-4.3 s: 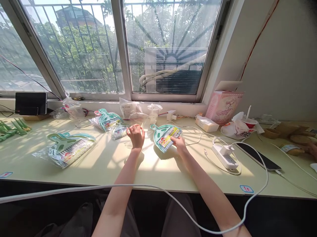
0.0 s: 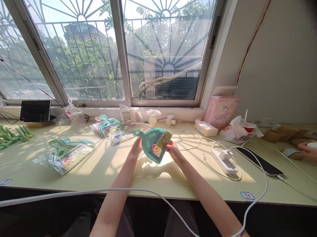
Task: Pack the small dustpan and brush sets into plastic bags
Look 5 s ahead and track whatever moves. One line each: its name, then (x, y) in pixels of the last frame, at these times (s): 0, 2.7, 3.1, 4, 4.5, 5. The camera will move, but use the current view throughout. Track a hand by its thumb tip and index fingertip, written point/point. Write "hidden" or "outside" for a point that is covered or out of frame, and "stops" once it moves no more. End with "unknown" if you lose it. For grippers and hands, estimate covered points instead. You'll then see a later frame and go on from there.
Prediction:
teal dustpan and brush set: (155, 144) (162, 134) (168, 133) (172, 131) (167, 136) (166, 136)
clear plastic bag: (149, 143) (159, 133) (165, 132) (169, 130) (165, 135) (165, 135)
right hand: (160, 143)/(161, 141) (166, 139)/(170, 138) (172, 136)/(175, 137) (175, 135)/(178, 136) (167, 137)/(171, 139) (168, 138)/(170, 138)

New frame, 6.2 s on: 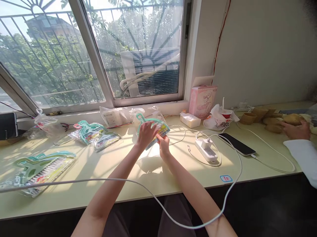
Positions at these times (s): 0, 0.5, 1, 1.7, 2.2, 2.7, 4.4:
teal dustpan and brush set: (155, 127) (159, 126) (160, 128) (168, 127) (132, 149) (154, 132) (152, 132)
clear plastic bag: (154, 124) (159, 126) (160, 128) (167, 128) (133, 150) (154, 133) (152, 134)
left hand: (155, 128)/(155, 125) (156, 131)/(155, 131) (154, 133)/(145, 127) (156, 133)/(159, 135) (140, 131)/(149, 129) (143, 128)/(148, 129) (151, 139)/(149, 134)
right hand: (155, 133)/(158, 133) (163, 129)/(165, 130) (162, 131)/(165, 131) (171, 129)/(173, 131) (139, 148)/(143, 142) (157, 135)/(160, 134) (161, 131)/(156, 132)

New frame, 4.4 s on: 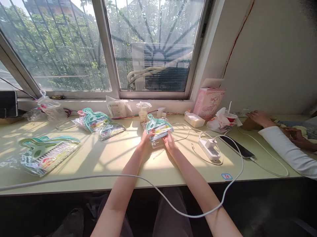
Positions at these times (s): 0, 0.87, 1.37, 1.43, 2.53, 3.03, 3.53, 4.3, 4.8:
teal dustpan and brush set: (158, 128) (151, 132) (153, 132) (154, 133) (162, 127) (158, 130) (145, 133) (142, 135) (140, 138)
clear plastic bag: (158, 130) (151, 132) (153, 132) (154, 133) (162, 128) (158, 131) (145, 134) (141, 136) (140, 139)
left hand: (157, 133)/(155, 129) (146, 135)/(146, 132) (149, 136)/(146, 134) (150, 136)/(147, 135) (160, 135)/(155, 124) (152, 137)/(149, 136) (139, 138)/(137, 136) (133, 146)/(132, 143) (134, 144)/(131, 146)
right hand: (166, 127)/(161, 128) (163, 139)/(160, 128) (162, 131)/(164, 134) (163, 129)/(165, 132) unknown

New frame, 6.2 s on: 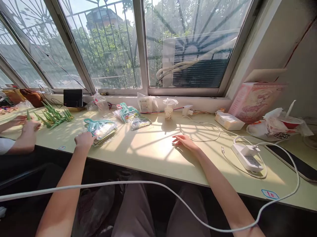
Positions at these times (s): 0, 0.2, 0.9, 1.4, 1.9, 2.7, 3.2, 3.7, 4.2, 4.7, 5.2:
teal dustpan and brush set: (101, 129) (99, 124) (114, 133) stops
clear plastic bag: (101, 130) (99, 125) (114, 133) stops
lime green dustpan: (140, 123) (140, 123) (142, 122) (159, 122) (179, 122) (170, 122) (177, 123) (171, 127) (178, 119) (178, 126) (178, 131)
lime green brush with gray bristles: (141, 123) (141, 123) (143, 122) (160, 122) (179, 123) (170, 124) (177, 125) (172, 129) (179, 122) (180, 129) (185, 133)
clear plastic bag: (140, 124) (140, 124) (142, 122) (158, 122) (179, 122) (170, 122) (176, 123) (164, 121) (135, 124) stops
colorful paper label card: (143, 124) (143, 124) (145, 123) (162, 126) (181, 129) (224, 130) stops
left hand: (98, 130)/(93, 134) (103, 129)/(101, 128) (143, 121)/(137, 118) unknown
right hand: (173, 136)/(172, 138) (174, 137)/(172, 138) (171, 136)/(171, 137) (176, 128)/(175, 131) (182, 128)/(183, 131) (181, 127)/(182, 130) (180, 129)/(182, 132) (178, 130)/(182, 133) (184, 124)/(187, 130) (175, 126)/(180, 128) (182, 123)/(187, 129)

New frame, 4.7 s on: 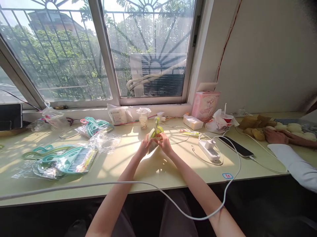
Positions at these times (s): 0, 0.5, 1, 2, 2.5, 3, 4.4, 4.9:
lime green dustpan: (154, 136) (154, 141) (155, 141) (156, 141) (157, 140) (157, 141) (152, 140) (142, 138)
lime green brush with gray bristles: (156, 139) (160, 142) (171, 150) (157, 142) (157, 142) (157, 143) (153, 142) (144, 140)
right hand: (151, 137)/(155, 137) (157, 133)/(163, 137) (174, 141)/(173, 143) (162, 134)/(162, 134) (160, 134)/(160, 133) (159, 133)/(159, 134) (175, 128)/(174, 125) unknown

